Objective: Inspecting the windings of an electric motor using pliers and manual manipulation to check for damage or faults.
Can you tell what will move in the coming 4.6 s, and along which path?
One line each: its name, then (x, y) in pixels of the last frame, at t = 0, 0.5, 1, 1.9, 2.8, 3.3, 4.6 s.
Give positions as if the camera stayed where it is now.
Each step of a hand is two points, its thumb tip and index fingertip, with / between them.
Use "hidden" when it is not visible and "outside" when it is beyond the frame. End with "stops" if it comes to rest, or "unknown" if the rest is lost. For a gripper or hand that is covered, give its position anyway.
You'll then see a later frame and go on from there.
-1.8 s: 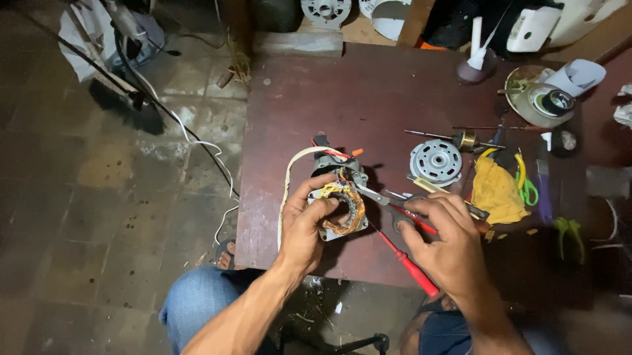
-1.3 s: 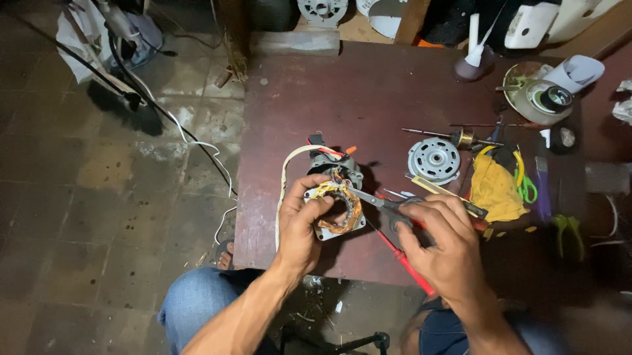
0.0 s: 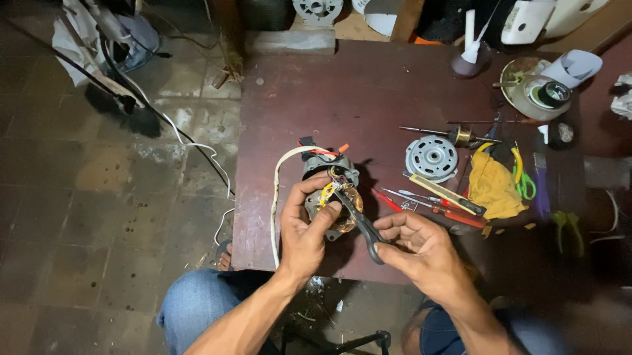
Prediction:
right hand: (374, 252)/(375, 230) (370, 251)/(372, 231) (368, 254)/(369, 234) (383, 251)/(380, 230) (378, 248)/(379, 227) (373, 247)/(375, 225) (379, 256)/(384, 249)

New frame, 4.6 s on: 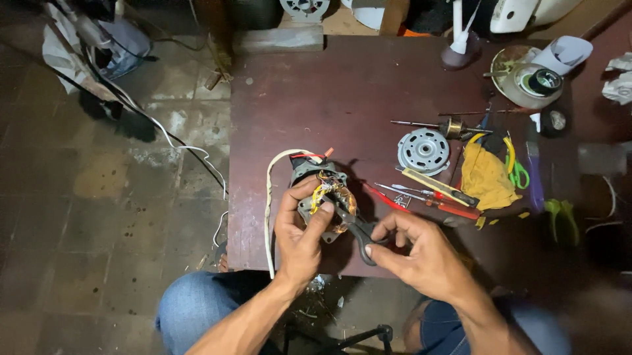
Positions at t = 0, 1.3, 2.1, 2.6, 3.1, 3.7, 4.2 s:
black-handled scissors: (355, 227) (374, 237) (368, 237) (363, 235) (370, 235) (361, 230) (356, 226)
left hand: (326, 205)/(318, 189) (341, 218)/(330, 198) (342, 217)/(331, 197) (335, 215)/(326, 196) (339, 216)/(332, 197) (333, 210)/(320, 188) (331, 207)/(319, 186)
right hand: (372, 251)/(377, 245) (392, 255)/(395, 253) (386, 260)/(394, 255) (378, 262)/(386, 255) (387, 260)/(391, 253) (378, 253)/(384, 251) (371, 253)/(376, 251)

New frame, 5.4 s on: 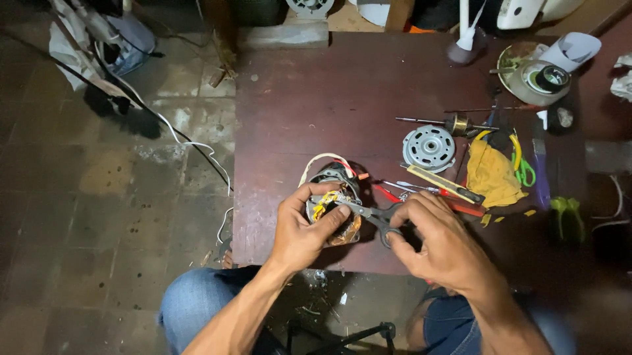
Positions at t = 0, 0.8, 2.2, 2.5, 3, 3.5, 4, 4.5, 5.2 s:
electric motor stator with copper windings and attached housing: (334, 210) (331, 215) (332, 214) (335, 217) (345, 215) (351, 222) (353, 222) (338, 212) (328, 208)
black-handled scissors: (377, 216) (376, 216) (375, 216) (378, 222) (381, 202) (375, 199) (376, 198) (399, 204) (380, 211)
left hand: (347, 208)/(340, 192) (347, 215)/(340, 192) (349, 225)/(342, 199) (356, 234)/(347, 204) (360, 245)/(354, 203) (363, 244)/(362, 211) (361, 247)/(363, 213) (347, 219)/(341, 190) (340, 208)/(326, 186)
right hand: (396, 234)/(399, 229) (397, 231)/(401, 228) (385, 232)/(403, 227) (391, 239)/(396, 221) (367, 214)/(401, 197) (379, 212)/(398, 201) (384, 214)/(393, 205) (394, 217)/(404, 186) (399, 228)/(393, 209)

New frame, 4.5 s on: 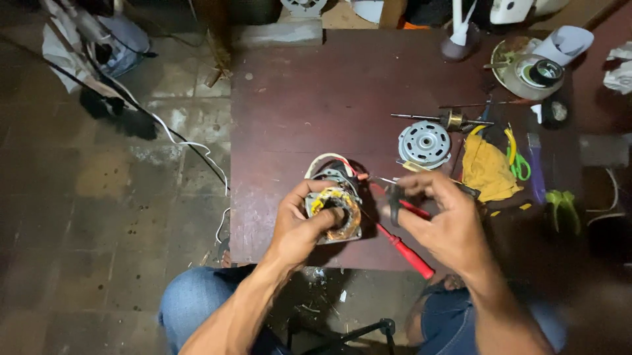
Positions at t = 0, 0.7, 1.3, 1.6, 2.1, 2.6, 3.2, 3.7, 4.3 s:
electric motor stator with copper windings and attached housing: (334, 210) (324, 205) (327, 218) (325, 224) (322, 224) (321, 223) (329, 228) (318, 209) (321, 203)
black-handled scissors: (394, 200) (376, 208) (384, 211) (381, 215) (375, 218) (372, 219) (364, 227) (372, 211) (370, 212)
left hand: (344, 216)/(337, 188) (336, 205)/(322, 184) (340, 222)/(335, 195) (337, 223)/(335, 199) (327, 223)/(331, 200) (322, 229)/(330, 203) (330, 236)/(340, 208) (322, 214)/(318, 186) (335, 212)/(324, 183)
right hand: (390, 214)/(399, 183) (395, 224)/(388, 206) (403, 219)/(393, 206) (401, 226)/(390, 209) (389, 238)/(378, 212) (385, 238)/(376, 214) (373, 249)/(367, 216) (391, 235)/(378, 211) (379, 227)/(376, 206)

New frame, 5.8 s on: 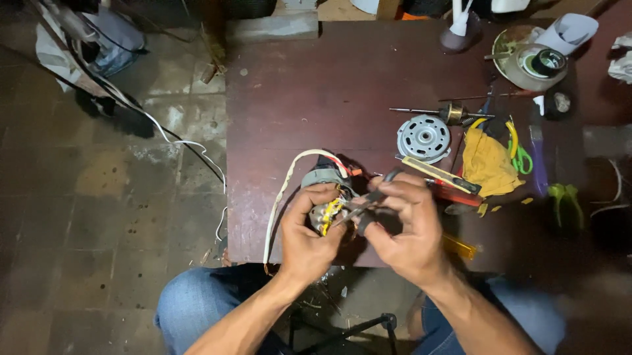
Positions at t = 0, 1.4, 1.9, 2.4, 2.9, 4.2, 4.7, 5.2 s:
electric motor stator with copper windings and attached housing: (329, 208) (325, 210) (319, 205) (318, 206) (320, 206) (338, 215) (327, 211) (341, 216)
black-handled scissors: (367, 203) (376, 214) (361, 220) (353, 217) (349, 216) (390, 194) (460, 165) (371, 190)
left hand: (346, 216)/(336, 196) (336, 203)/(325, 190) (324, 204)/(317, 191) (325, 205)/(316, 189) (328, 209)/(323, 195) (350, 219)/(341, 196) (332, 210)/(325, 187) (353, 230)/(345, 197)
right hand: (354, 217)/(383, 188) (388, 243)/(384, 207) (368, 244)/(372, 223) (357, 243)/(360, 212) (350, 241)/(359, 213) (376, 200)/(409, 181) (442, 167)/(494, 153) (359, 202)/(392, 176)

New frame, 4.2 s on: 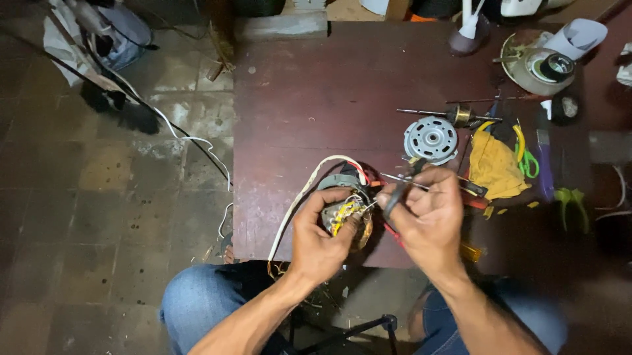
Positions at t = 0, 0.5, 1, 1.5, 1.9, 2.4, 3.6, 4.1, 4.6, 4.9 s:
electric motor stator with copper windings and attached housing: (345, 214) (333, 210) (347, 215) (348, 217) (351, 218) (352, 223) (352, 220) (345, 220) (338, 211) (329, 204)
black-handled scissors: (397, 194) (468, 167) (378, 190) (429, 174) (385, 184) (378, 189) (377, 199) (391, 181) (382, 180) (407, 167)
left hand: (356, 218)/(347, 195) (338, 209)/(332, 186) (358, 229)/(351, 196) (358, 228)/(351, 195) (362, 232)/(353, 197) (363, 242)/(356, 204) (359, 236)/(334, 179) (350, 214)/(338, 178) (323, 180)/(334, 176) (310, 170)/(323, 184)
right hand: (383, 199)/(416, 181) (449, 168)/(502, 155) (365, 201)/(399, 176) (406, 177)/(447, 159) (370, 201)/(398, 173) (386, 210)/(393, 180) (381, 202)/(378, 192) (377, 189)/(396, 169) (367, 190)/(394, 161) (415, 181)/(414, 157)

